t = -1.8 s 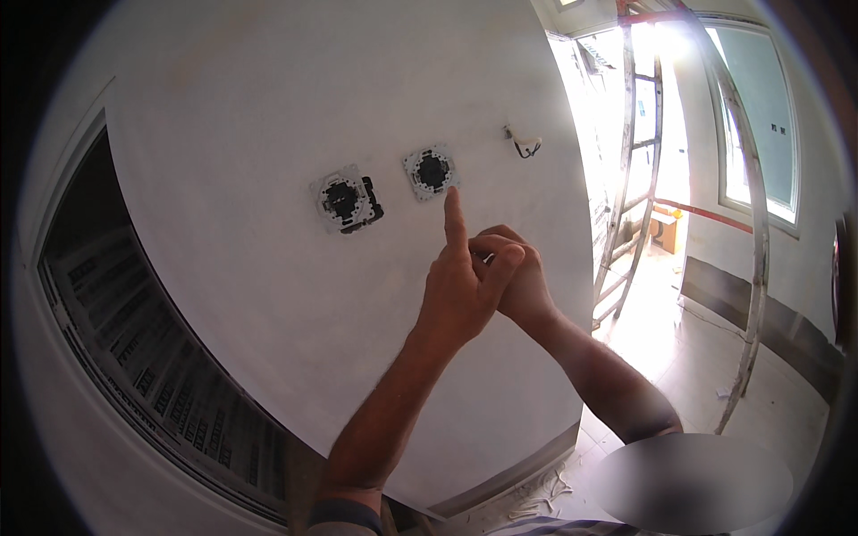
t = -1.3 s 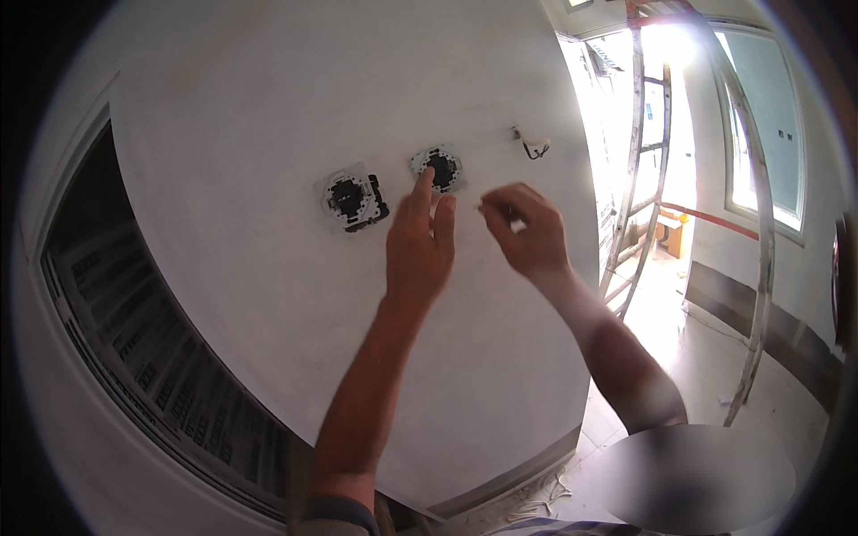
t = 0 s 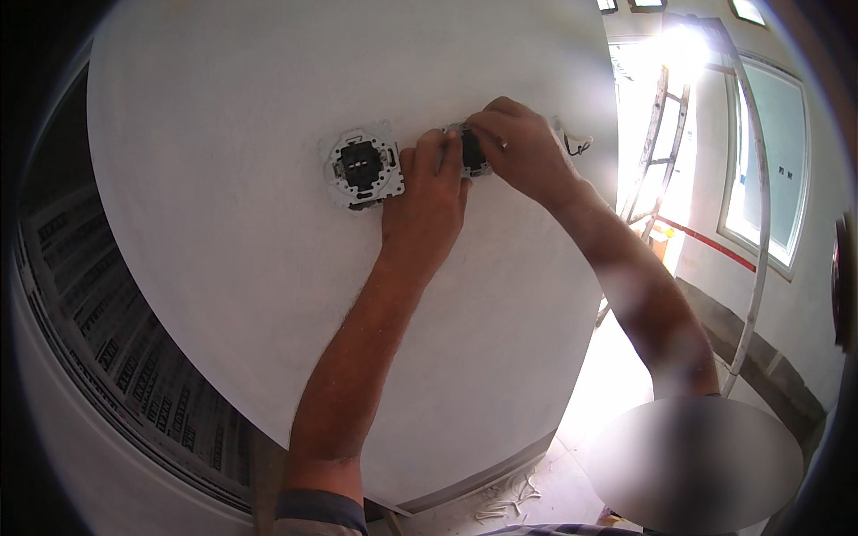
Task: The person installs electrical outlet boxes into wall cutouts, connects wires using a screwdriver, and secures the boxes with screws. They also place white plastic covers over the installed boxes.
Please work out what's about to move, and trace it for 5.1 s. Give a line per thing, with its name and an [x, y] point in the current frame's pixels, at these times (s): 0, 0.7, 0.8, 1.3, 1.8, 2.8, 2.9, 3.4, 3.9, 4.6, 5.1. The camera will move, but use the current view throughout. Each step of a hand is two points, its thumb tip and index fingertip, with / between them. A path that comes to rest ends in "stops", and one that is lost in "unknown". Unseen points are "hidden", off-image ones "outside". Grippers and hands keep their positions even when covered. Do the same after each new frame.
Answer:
green-handled screwdriver: hidden hidden hidden hidden outside hidden hidden [480, 505] [551, 254] [522, 243] [520, 239]
left hand: [464, 185]/[457, 136] [468, 186]/[457, 136] [468, 186]/[457, 136] [466, 179]/[454, 147] [454, 426]/[448, 406] outside [338, 535]/outside [479, 453]/[489, 452] [498, 232]/[510, 218] [493, 222]/[497, 203] [491, 219]/[498, 201]
right hand: [477, 129]/[473, 124] [474, 127]/[484, 123] [475, 125]/[484, 122] [483, 123]/[485, 114] [586, 231]/[589, 229] [495, 522]/[505, 521] [465, 521]/[472, 519] [495, 464]/[487, 451] [559, 262]/[551, 238] [544, 253]/[534, 229] [529, 245]/[529, 228]

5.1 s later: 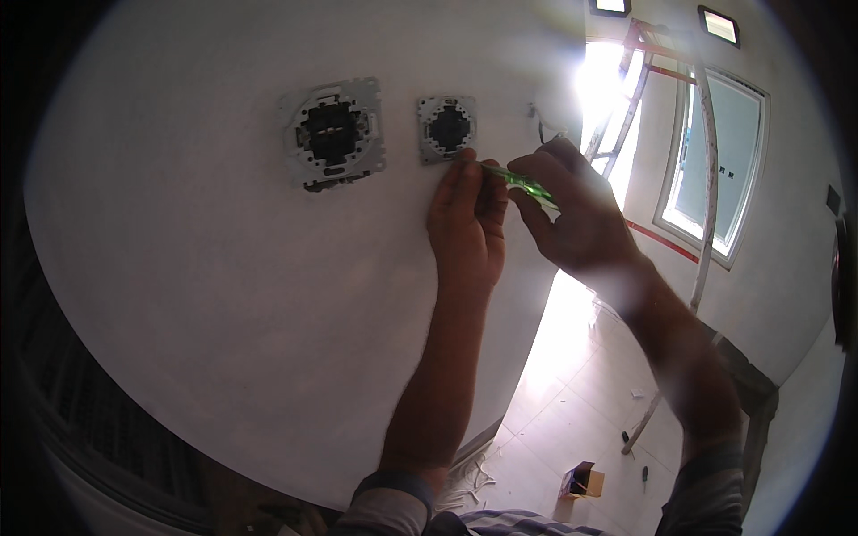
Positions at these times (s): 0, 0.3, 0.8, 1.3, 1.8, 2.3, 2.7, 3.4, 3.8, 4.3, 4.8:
green-handled screwdriver: [516, 181] [507, 168] [512, 165] [514, 162] [512, 162] [499, 160] [510, 160] [508, 161] [527, 123] [503, 113] [502, 114]
left hand: [466, 170]/[472, 154] [455, 170]/[484, 156] [446, 162]/[489, 147] [440, 163]/[488, 150] [436, 162]/[490, 150] [434, 161]/[489, 150] [435, 161]/[488, 148] [465, 169]/[489, 163] [449, 117]/[442, 89] [434, 107]/[432, 89] [429, 116]/[447, 92]
right hand: [520, 193]/[521, 173] [511, 167]/[520, 157] [514, 169]/[527, 156] [512, 171]/[524, 158] [517, 173]/[528, 157] [513, 177]/[511, 147] [518, 181]/[512, 145] [510, 183]/[515, 162] [532, 130]/[530, 121] [520, 118]/[518, 116] [516, 119]/[516, 106]

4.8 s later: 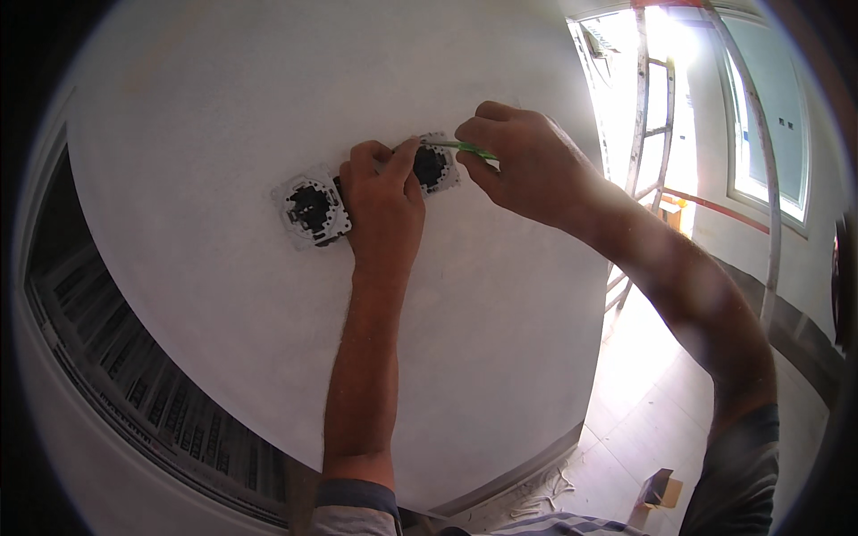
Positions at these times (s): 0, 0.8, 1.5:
green-handled screwdriver: [465, 147] [450, 140] [436, 136]
right hand: [465, 154]/[465, 141] [455, 136]/[453, 127] [464, 132]/[461, 123]

